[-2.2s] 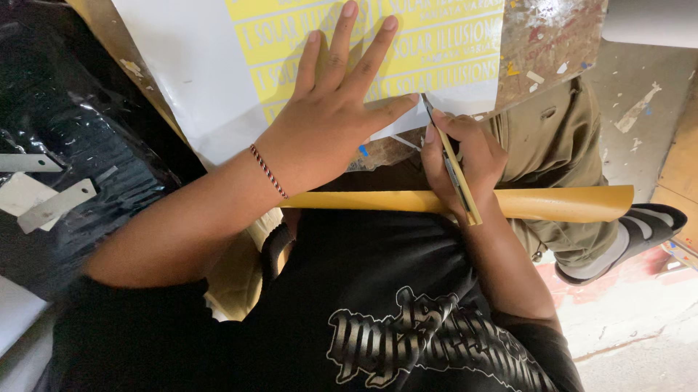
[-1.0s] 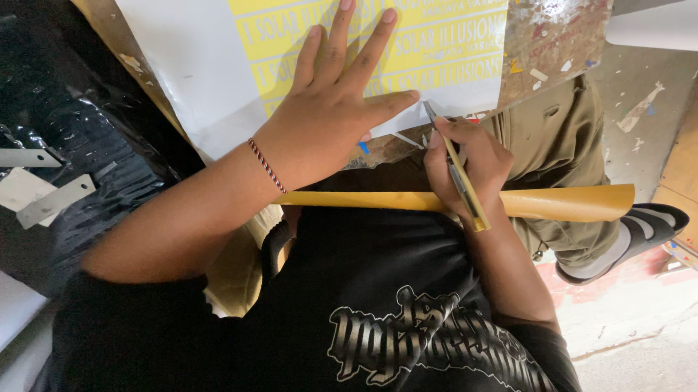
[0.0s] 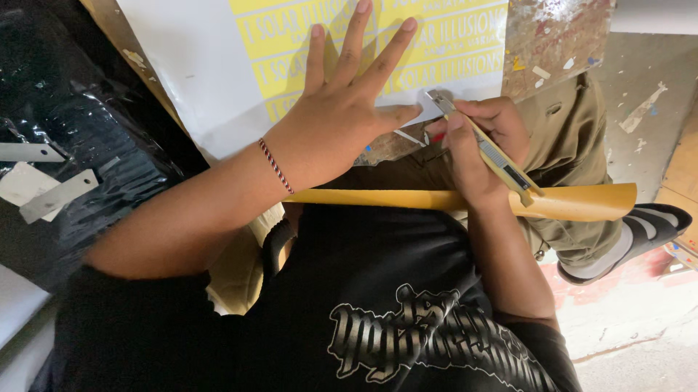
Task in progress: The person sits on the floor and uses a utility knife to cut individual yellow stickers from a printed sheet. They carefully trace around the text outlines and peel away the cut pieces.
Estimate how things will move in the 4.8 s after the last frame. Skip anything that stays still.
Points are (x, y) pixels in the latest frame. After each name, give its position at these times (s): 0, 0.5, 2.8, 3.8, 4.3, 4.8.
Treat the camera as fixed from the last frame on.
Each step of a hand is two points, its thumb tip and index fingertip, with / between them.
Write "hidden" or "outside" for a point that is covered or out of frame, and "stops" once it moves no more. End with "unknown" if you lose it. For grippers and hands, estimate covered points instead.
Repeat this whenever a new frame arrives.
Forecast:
yellow utility knife: (491, 152) (484, 155) hidden hidden outside (577, 233)
left hand: (374, 130)/(412, 118) (371, 127)/(414, 114) (406, 135)/(447, 98) (421, 136)/(412, 116) (443, 130)/(425, 96) (443, 147)/(422, 130)

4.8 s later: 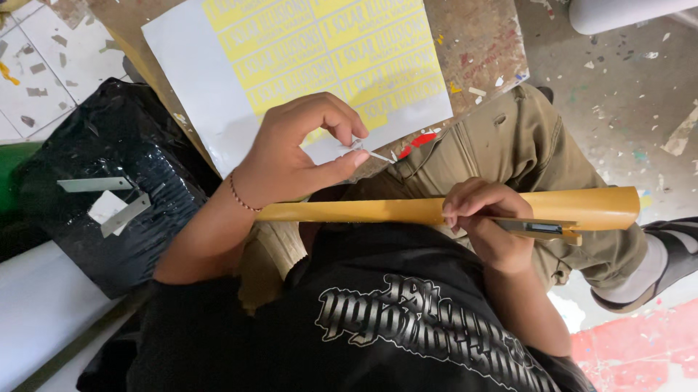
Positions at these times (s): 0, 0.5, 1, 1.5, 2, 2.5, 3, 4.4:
yellow utility knife: (529, 228) (506, 215) (440, 217) (433, 222) (449, 205) (460, 201) (456, 196) (455, 234)
small crumpled vinyl scrap: (357, 144) (377, 157) (401, 184) (399, 179) (398, 180) (404, 168) (405, 172) (405, 188)
left hand: (362, 156)/(341, 144) (367, 154)/(380, 145) (380, 191)/(399, 180) (386, 193)/(388, 166) (388, 185)/(378, 175) (386, 180)/(373, 174) (385, 192)/(380, 184) (390, 198)/(387, 187)
right hand: (465, 221)/(470, 212) (445, 193)/(442, 184) (403, 190)/(411, 169) (401, 197)/(416, 179) (410, 183)/(416, 173) (411, 180)/(423, 172) (406, 184)/(416, 167) (413, 186)/(427, 182)

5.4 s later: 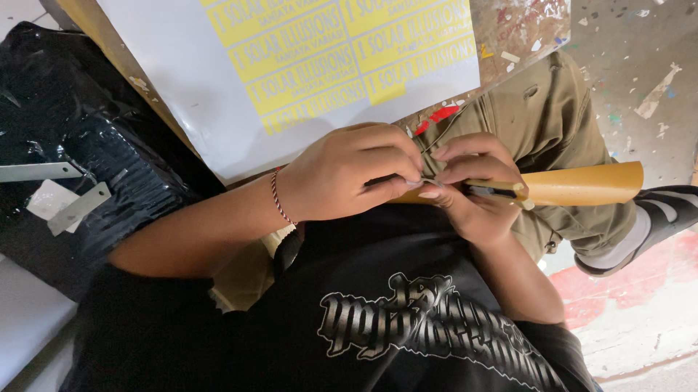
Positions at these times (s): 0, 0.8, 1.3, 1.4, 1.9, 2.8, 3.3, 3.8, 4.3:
yellow utility knife: (496, 192) (472, 188) (491, 192) (503, 190) (503, 188) (493, 210) (484, 207) (508, 195) (535, 199)
small crumpled vinyl scrap: (426, 181) (427, 171) (431, 168) (433, 171) (439, 181) (435, 180) (439, 172) (460, 172) (479, 172)
left hand: (413, 189)/(411, 180) (416, 183)/(419, 168) (419, 176)/(423, 162) (419, 178)/(426, 166) (419, 187)/(428, 179) (421, 192)/(434, 179) (420, 190)/(437, 165) (418, 185)/(433, 165) (413, 182)/(428, 164)
right hand: (422, 191)/(442, 179) (433, 160)/(438, 156) (434, 173)/(466, 132) (432, 178)/(473, 141) (427, 189)/(459, 167) (433, 181)/(452, 174) (447, 170)/(455, 164) (463, 162)/(460, 158) (480, 178)/(492, 175)

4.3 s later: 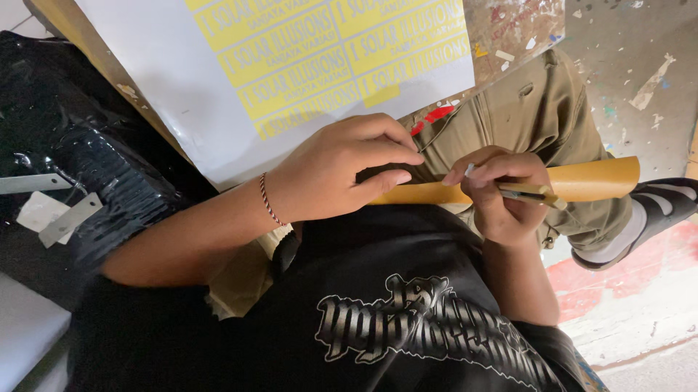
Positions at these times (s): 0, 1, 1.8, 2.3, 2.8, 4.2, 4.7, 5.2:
yellow utility knife: (527, 195) (512, 175) (504, 163) (510, 176) (573, 175) (645, 171) (446, 136) (418, 99)
white sheet with yellow stickers: (284, 59) (284, 59) (284, 59) (284, 59) (284, 59) (284, 59) (284, 59) (268, 14)
small crumpled vinyl scrap: (470, 170) (462, 176) (454, 157) hidden hidden hidden hidden hidden
left hand: (404, 183)/(418, 164) (399, 169)/(413, 154) (399, 171)/(412, 154) (402, 162)/(414, 148) (407, 152)/(417, 137) (338, 77)/(331, 74) (326, 74)/(310, 78) (321, 58)/(294, 77)
right hand: (472, 176)/(484, 172) (466, 191)/(475, 171) (451, 168)/(468, 144) (448, 182)/(459, 181) (504, 178)/(516, 177) (682, 172)/(646, 154) (415, 123)/(409, 104) (380, 95)/(400, 70)

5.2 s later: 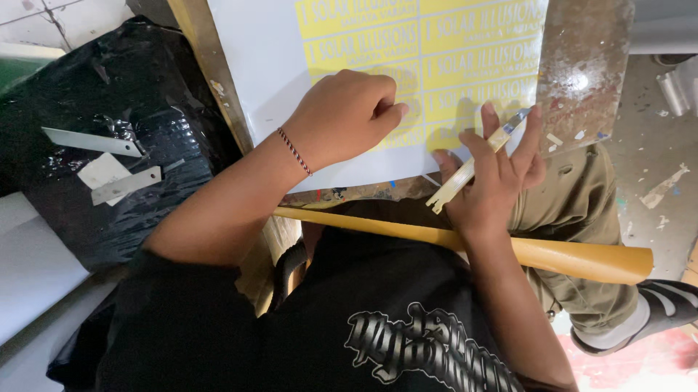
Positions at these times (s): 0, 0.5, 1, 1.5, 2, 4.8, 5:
yellow utility knife: (478, 161) (523, 175) (472, 191) (640, 330) (632, 292) (522, 275) (521, 268)
white sheet with yellow stickers: (382, 68) (413, 59) (419, 57) (481, 78) stops
long yellow vinyl roll: (436, 236) (436, 236) (436, 236) (436, 236) (460, 228) hidden hidden
left hand: (406, 109)/(377, 119) (396, 132)/(439, 61) (399, 141)/(439, 49) (440, 213)/(470, 192) (452, 271)/(492, 231) (568, 195)/(556, 178) (555, 209)/(545, 195)
right hand: (442, 149)/(467, 133) (517, 131)/(558, 97) (449, 167)/(452, 144) (665, 305)/(658, 288) (638, 276)/(641, 283) (529, 266)/(529, 268) (528, 260)/(527, 261)

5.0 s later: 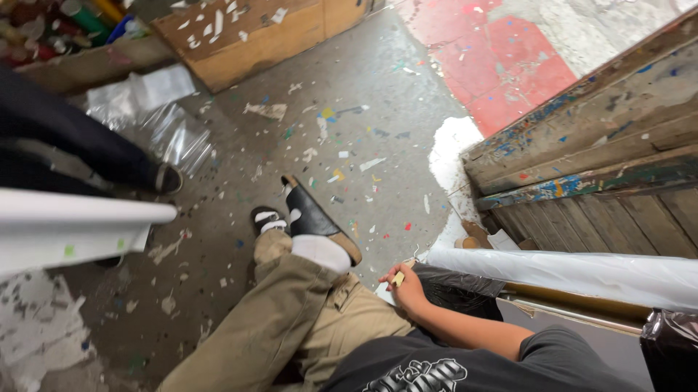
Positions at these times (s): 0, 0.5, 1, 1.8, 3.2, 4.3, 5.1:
yellow utility knife: (398, 279) outside outside outside outside outside outside
left hand: (292, 362)/(290, 360) outside outside outside outside outside outside
right hand: (387, 276)/(389, 276) outside outside outside outside outside outside

